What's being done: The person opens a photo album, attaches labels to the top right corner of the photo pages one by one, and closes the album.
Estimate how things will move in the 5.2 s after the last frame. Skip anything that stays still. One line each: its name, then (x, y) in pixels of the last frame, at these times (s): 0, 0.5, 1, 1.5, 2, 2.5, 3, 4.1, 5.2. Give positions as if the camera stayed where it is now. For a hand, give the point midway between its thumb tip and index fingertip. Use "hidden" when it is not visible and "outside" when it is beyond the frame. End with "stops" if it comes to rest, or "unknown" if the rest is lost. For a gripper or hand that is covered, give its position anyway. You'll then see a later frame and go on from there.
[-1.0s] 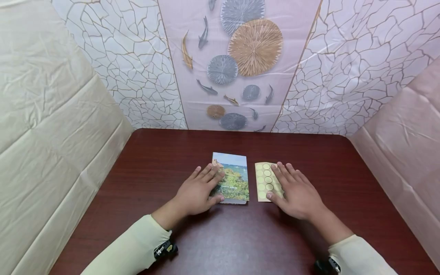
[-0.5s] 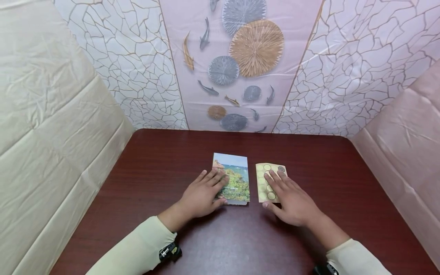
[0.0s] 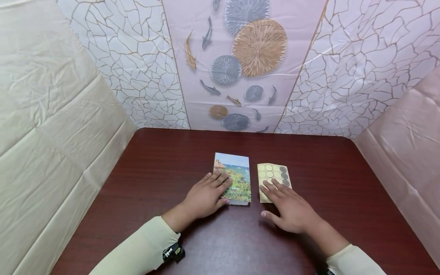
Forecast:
photo album with painted landscape cover: (232, 179) (232, 179) (232, 178) (231, 177) (229, 177) (227, 179) (224, 179) (211, 178) (205, 179)
right hand: (265, 198) (258, 212) (252, 215) stops

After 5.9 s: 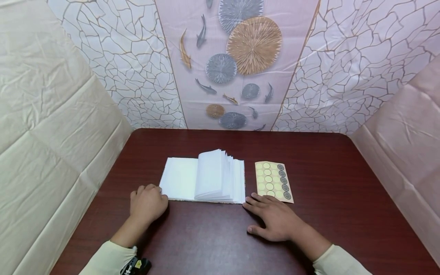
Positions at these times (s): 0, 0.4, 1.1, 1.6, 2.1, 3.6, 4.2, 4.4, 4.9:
left hand: (166, 197) (168, 192) (212, 187) (214, 188) (208, 185) (184, 175) (172, 177) (169, 179) (167, 183)

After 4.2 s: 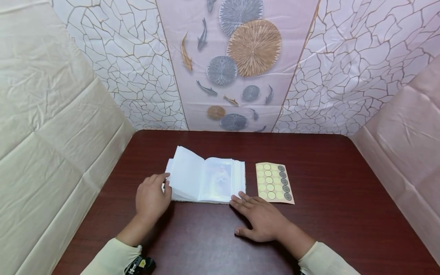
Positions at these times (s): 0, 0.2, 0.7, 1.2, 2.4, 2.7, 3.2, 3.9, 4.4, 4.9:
left hand: (173, 178) (170, 179) (168, 184) (168, 187) (210, 189) (218, 194) (217, 196) (215, 195) (210, 191) (201, 192)

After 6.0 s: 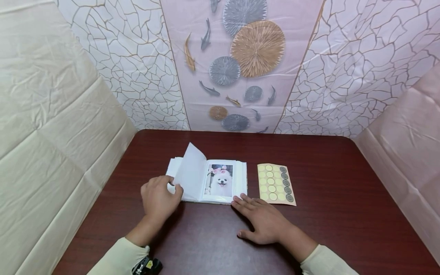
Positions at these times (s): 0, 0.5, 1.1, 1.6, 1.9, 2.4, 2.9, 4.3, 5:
left hand: (180, 184) (174, 190) (173, 194) (174, 193) (182, 190) (208, 188) (224, 191) (243, 200) (254, 202)

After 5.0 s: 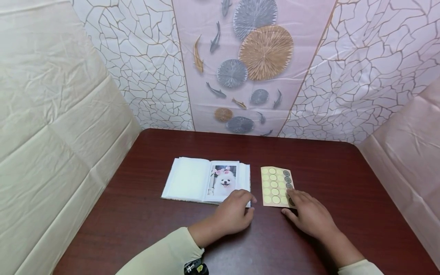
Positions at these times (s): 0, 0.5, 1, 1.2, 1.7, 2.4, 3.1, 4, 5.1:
left hand: (258, 204) (262, 205) (266, 204) (268, 204) (270, 202) (269, 195) (268, 191) (271, 187) (274, 188)

